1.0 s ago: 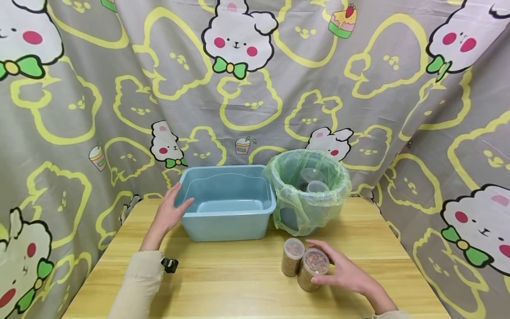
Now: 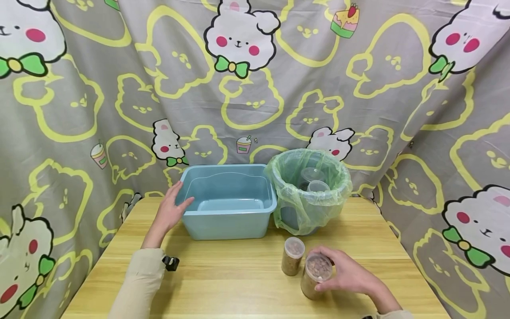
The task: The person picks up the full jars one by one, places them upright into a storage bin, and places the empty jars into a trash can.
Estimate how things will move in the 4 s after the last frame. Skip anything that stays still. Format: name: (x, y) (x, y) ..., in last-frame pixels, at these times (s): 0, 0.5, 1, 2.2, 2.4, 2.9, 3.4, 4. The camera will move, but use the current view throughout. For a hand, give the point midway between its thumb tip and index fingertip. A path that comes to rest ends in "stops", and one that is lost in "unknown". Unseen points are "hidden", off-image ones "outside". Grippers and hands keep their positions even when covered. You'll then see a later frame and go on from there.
wide clear jar of nuts: (316, 276) (314, 271) (290, 232) (245, 182) (241, 183) (238, 185) (240, 193) (241, 200)
right hand: (312, 276) (318, 264) (294, 227) (246, 175) (242, 175) (237, 178) (237, 186) (238, 194)

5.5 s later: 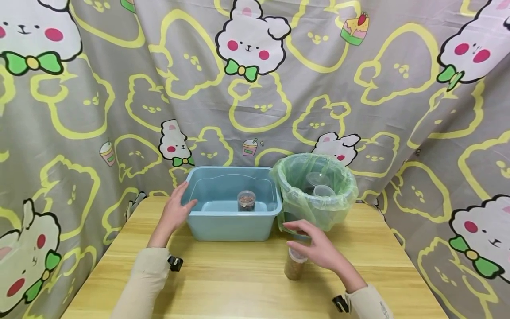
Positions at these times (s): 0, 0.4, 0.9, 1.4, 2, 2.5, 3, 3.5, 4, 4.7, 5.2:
slim clear jar of brown food: (296, 261) (296, 261) (295, 261) (291, 258) (271, 228) (257, 193) (240, 191) (228, 196) (230, 198) (230, 204) (232, 204)
right hand: (286, 235) (291, 250) (290, 257) (289, 252) (272, 222) (259, 185) (239, 182) (224, 190) (226, 197) (229, 200) (231, 196)

